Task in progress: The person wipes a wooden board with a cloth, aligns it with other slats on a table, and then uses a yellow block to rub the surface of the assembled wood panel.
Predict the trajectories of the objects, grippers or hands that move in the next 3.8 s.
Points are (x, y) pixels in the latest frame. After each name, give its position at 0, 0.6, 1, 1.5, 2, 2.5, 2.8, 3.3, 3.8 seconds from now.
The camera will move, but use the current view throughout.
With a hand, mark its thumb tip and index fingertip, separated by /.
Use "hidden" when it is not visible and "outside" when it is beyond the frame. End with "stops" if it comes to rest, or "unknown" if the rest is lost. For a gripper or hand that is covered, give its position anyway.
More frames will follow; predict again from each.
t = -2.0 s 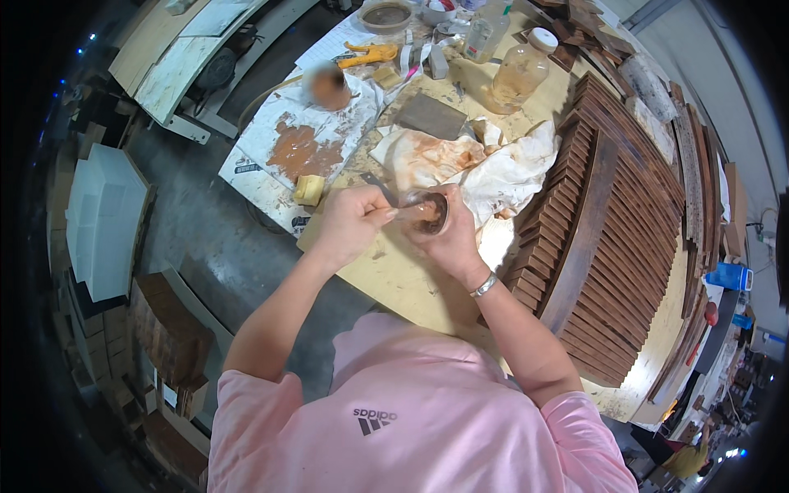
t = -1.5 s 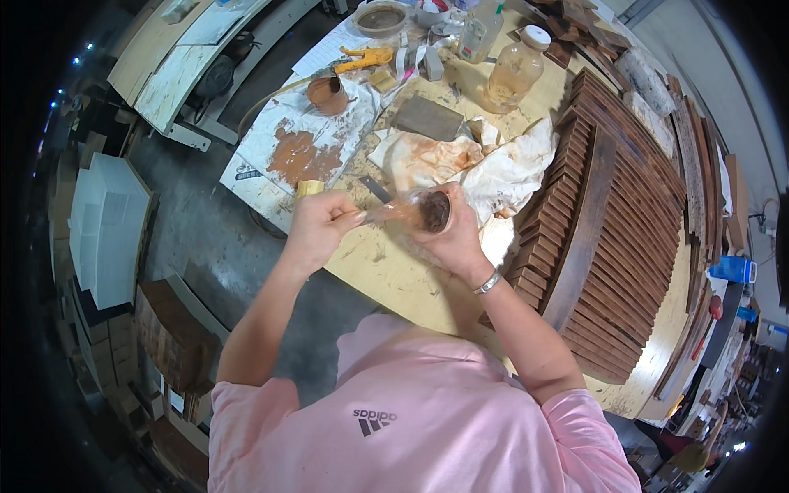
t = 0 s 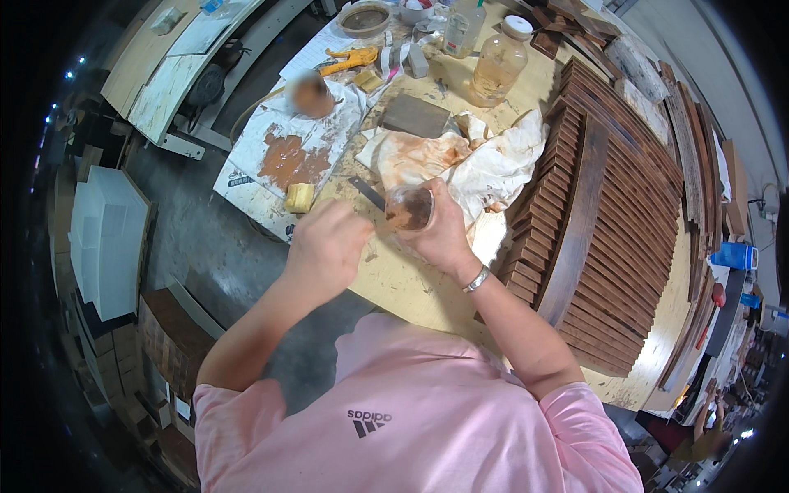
clear plastic cup of brown filler: (411, 208) (415, 209) (420, 207) (437, 203) (437, 206) (434, 204) (426, 203) stops
filler-coated metal spatula: (386, 222) (354, 208) (369, 188) (355, 209) (344, 201) (333, 203) stops
left hand: (359, 234)/(362, 229) (325, 214)/(322, 218) (342, 196)/(339, 201) (338, 220)/(331, 222) (329, 220)/(327, 220) (324, 220)/(325, 222) (319, 219)/(317, 220) (321, 219)/(318, 220) (325, 213)/(324, 216)
right hand: (392, 230)/(415, 193) (393, 228)/(418, 193) (396, 227)/(422, 192) (412, 221)/(439, 187) (415, 225)/(439, 189) (414, 224)/(438, 189) (404, 224)/(432, 187) stops

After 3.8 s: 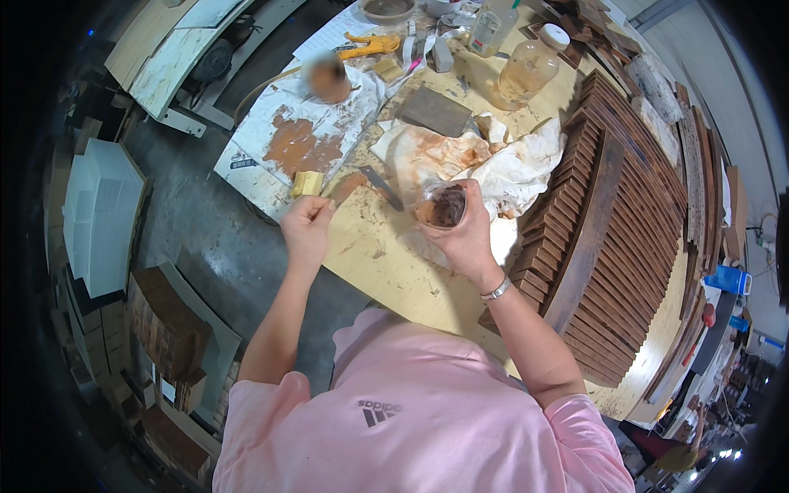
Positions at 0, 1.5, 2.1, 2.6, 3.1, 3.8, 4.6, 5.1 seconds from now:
clear plastic cup of brown filler: (441, 206) (435, 208) (429, 217) (431, 224) (459, 239) (461, 237) (455, 228) (382, 239)
filler-coated metal spatula: (345, 189) (410, 220) (403, 220) (413, 231) (437, 247) (441, 243) (435, 236) (367, 254)
gray metal scraper blade: (382, 187) (382, 187) (382, 187) (382, 187) (383, 188) (387, 162) (390, 161) (376, 164)
left hand: (333, 204)/(331, 206) (380, 235)/(385, 233) (376, 230)/(374, 226) (393, 243)/(394, 229) (362, 170)/(371, 166) (362, 148)/(364, 143) (369, 151)/(378, 145) (348, 157)/(359, 148)
right hand: (419, 224)/(449, 186) (414, 228)/(441, 191) (411, 230)/(436, 194) (414, 238)/(434, 201) (438, 254)/(459, 214) (435, 258)/(461, 214) (426, 253)/(455, 209) (380, 266)/(387, 210)

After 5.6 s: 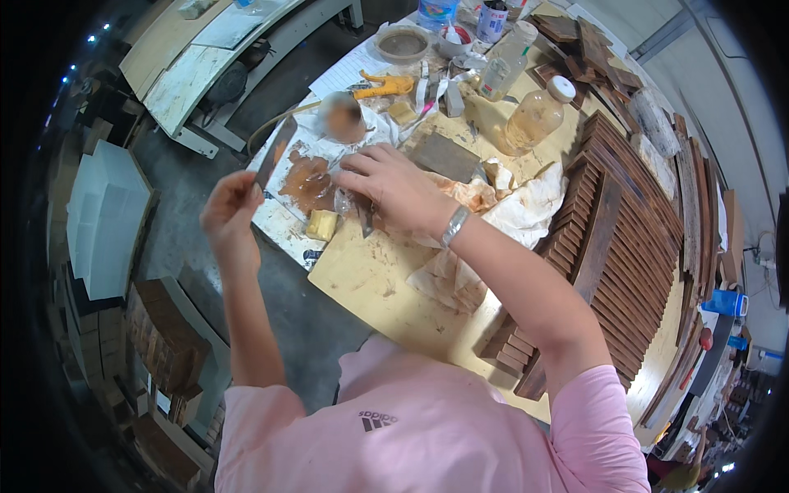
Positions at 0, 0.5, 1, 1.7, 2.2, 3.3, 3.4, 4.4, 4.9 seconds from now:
clear plastic cup of brown filler: (353, 191) (381, 166) stops
filler-coated metal spatula: (365, 217) (378, 202) (389, 189) stops
gray metal scraper blade: (275, 153) (337, 208) (405, 220) (476, 253) (493, 229) (492, 238) (492, 238) (475, 243) (472, 257)
lightly stained white cloth: (515, 218) (515, 218) (477, 249) (520, 224) (537, 231) (530, 223) (530, 223) (526, 234) (527, 233)
left hand: (255, 190)/(253, 174) (321, 233)/(319, 219) (385, 245)/(388, 235) (470, 253)/(470, 246) (475, 256)/(478, 249) (474, 272)/(472, 269) (474, 272)/(471, 269) (460, 267)/(458, 263) (459, 275)/(456, 270)
right hand: (369, 197)/(340, 182) (403, 166)/(369, 151) (495, 221)/(490, 202) (477, 240)/(479, 237) (493, 248)/(506, 242) (483, 254)/(485, 258) (483, 254)/(485, 258) (501, 237)/(494, 237) (480, 247)/(479, 266)

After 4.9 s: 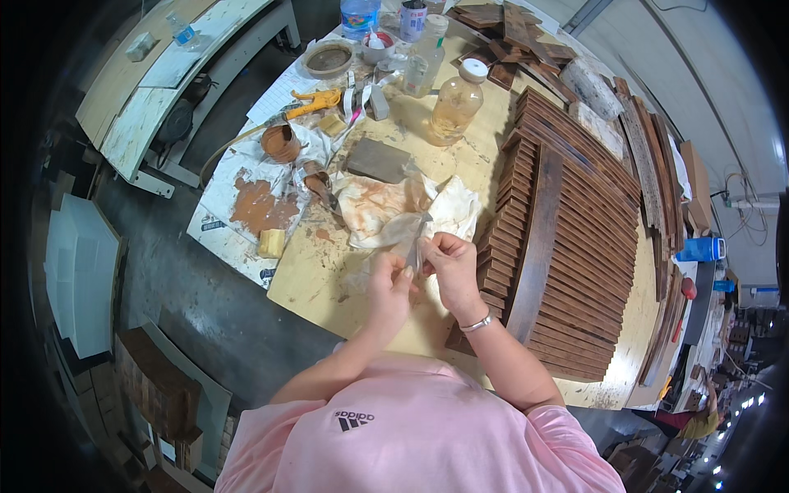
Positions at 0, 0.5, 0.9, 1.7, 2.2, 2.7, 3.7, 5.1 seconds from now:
gray metal scraper blade: (415, 249) (430, 260) (418, 270) (374, 207) (405, 254) (388, 225) (414, 140) (414, 140)
lightly stained white cloth: (444, 212) (438, 219) (434, 213) (433, 243) (430, 216) (428, 223) (426, 246) (453, 219)
heavily brown-stained white cloth: (376, 205) (376, 205) (376, 205) (376, 205) (376, 205) (376, 205) (376, 205) (423, 235)
left hand: (409, 269)/(404, 265) (407, 239)/(404, 228) (416, 241)/(411, 242) (352, 175)/(353, 184) (397, 213)/(394, 221) (378, 196)/(379, 201) (407, 214)/(407, 194) (374, 252)/(375, 239)
right hand: (421, 238)/(423, 256) (428, 253)/(439, 264) (413, 259)/(415, 267) (486, 194)/(477, 207) (405, 238)/(406, 250) (401, 260)/(399, 266) (444, 255)/(436, 255) (475, 203)/(469, 197)

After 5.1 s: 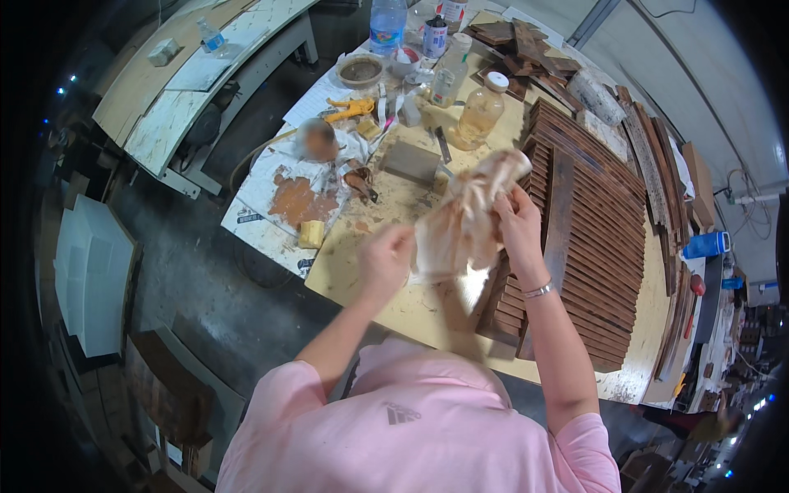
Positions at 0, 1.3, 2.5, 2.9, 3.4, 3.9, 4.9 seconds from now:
filler-coated metal spatula: (369, 192) (329, 212) (487, 234) (509, 248) (549, 278) (560, 295) (564, 295)
lightly stained white cloth: (483, 210) (459, 234) stops
heavily brown-stained white cloth: (459, 222) (465, 192) stops
dark glossy wooden board: (557, 240) (547, 250) (553, 237) (557, 243) (562, 220) (565, 227) (559, 231)
left hand: (411, 242)/(411, 230) (322, 223)/(317, 217) (455, 264)/(465, 245) (469, 273)/(483, 258) (495, 284)/(507, 272) (502, 278)/(508, 278) (504, 273)/(508, 278)
right hand: (501, 197)/(495, 193) (536, 303)/(558, 289) (540, 297)/(569, 273) (549, 311)/(570, 280) (551, 338)/(589, 294) (564, 345)/(607, 302) (569, 347)/(608, 303)

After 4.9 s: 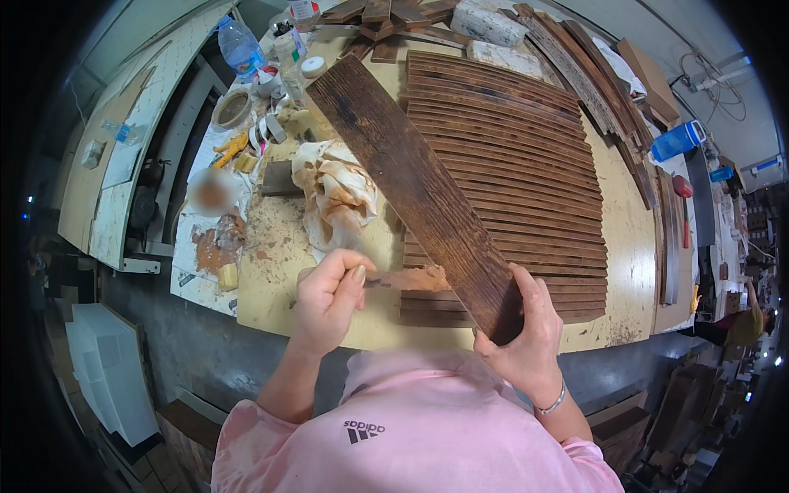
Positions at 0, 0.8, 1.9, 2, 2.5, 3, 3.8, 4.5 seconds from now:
filler-coated metal spatula: (407, 280) (398, 281) (206, 252) (213, 257) (235, 250) (242, 255) stops
lightly stained white cloth: (330, 224) (330, 224) (330, 224) (330, 224) (330, 224) (330, 224) (353, 237) (411, 202)
heavily brown-stained white cloth: (338, 186) (338, 186) (338, 186) (338, 186) (338, 186) (340, 185) (358, 203) (420, 218)
dark glossy wooden board: (417, 195) (412, 197) (439, 192) (436, 189) (437, 198) (454, 195) (457, 182) (446, 172)
left hand: (357, 267)/(368, 270) (348, 270)/(357, 270) (205, 269)/(211, 262) (209, 274)/(215, 268) (250, 262)/(242, 248) (353, 218)/(346, 182) (335, 199)/(330, 170) (413, 237)/(436, 229)
right hand: (487, 324)/(514, 262) (480, 330)/(509, 265) (480, 321)/(506, 260) (477, 318)/(504, 258) (467, 318)/(495, 260) (485, 310)/(519, 257) (480, 293)/(513, 242) (476, 293)/(510, 239)

